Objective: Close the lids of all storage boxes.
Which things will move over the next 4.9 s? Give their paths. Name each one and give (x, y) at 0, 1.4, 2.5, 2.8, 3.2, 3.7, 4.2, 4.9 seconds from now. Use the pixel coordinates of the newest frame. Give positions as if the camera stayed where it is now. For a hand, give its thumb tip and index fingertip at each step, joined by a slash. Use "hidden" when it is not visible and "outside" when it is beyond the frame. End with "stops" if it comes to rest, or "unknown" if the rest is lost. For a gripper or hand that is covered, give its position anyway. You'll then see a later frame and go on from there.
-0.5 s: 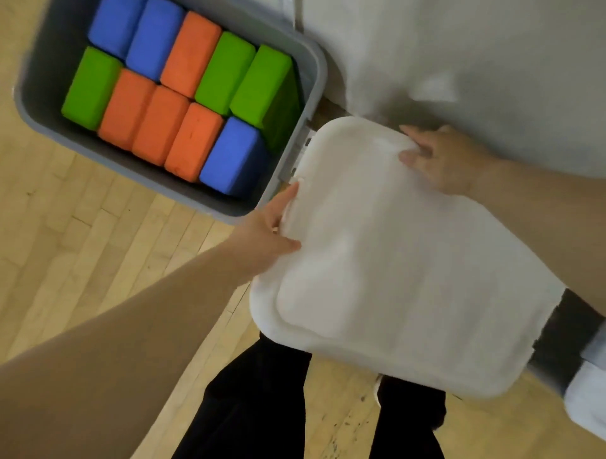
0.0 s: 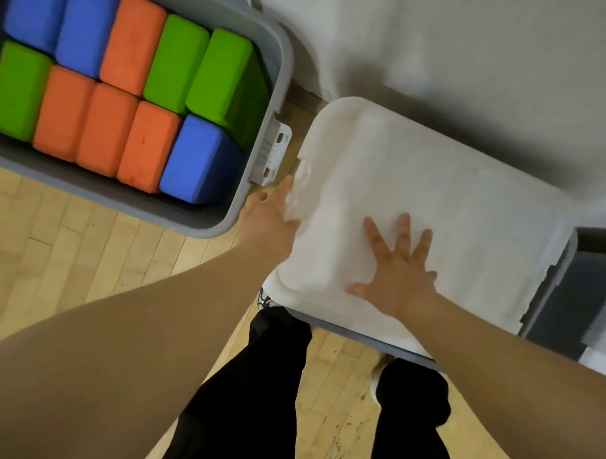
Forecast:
white plastic box lid: (417, 237) (412, 264) (438, 261) (449, 264) (459, 268) (462, 271) (470, 266) (474, 273)
left hand: (297, 219)/(286, 172) (297, 226)/(293, 188) (309, 243)/(297, 199) (308, 242)/(299, 198) (315, 248)/(319, 202) (446, 315)/(485, 254) (468, 329)/(509, 272) (478, 331)/(516, 274)
right hand: (345, 282)/(374, 216) (389, 172)/(404, 122) (358, 287)/(387, 225) (359, 285)/(388, 223) (368, 289)/(394, 231) (503, 306)/(561, 285) (523, 316)/(534, 305) (512, 338)/(560, 310)

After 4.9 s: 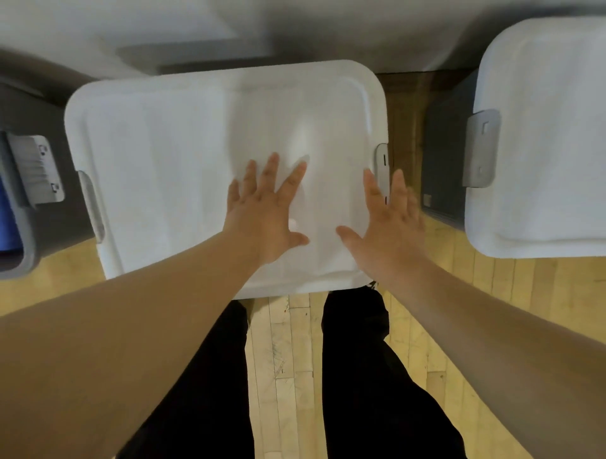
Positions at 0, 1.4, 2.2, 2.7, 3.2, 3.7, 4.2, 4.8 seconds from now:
white plastic box lid: (232, 180) outside stops
left hand: (309, 232)/(300, 155) outside outside outside outside outside outside outside
right hand: (338, 222)/(372, 166) outside unknown

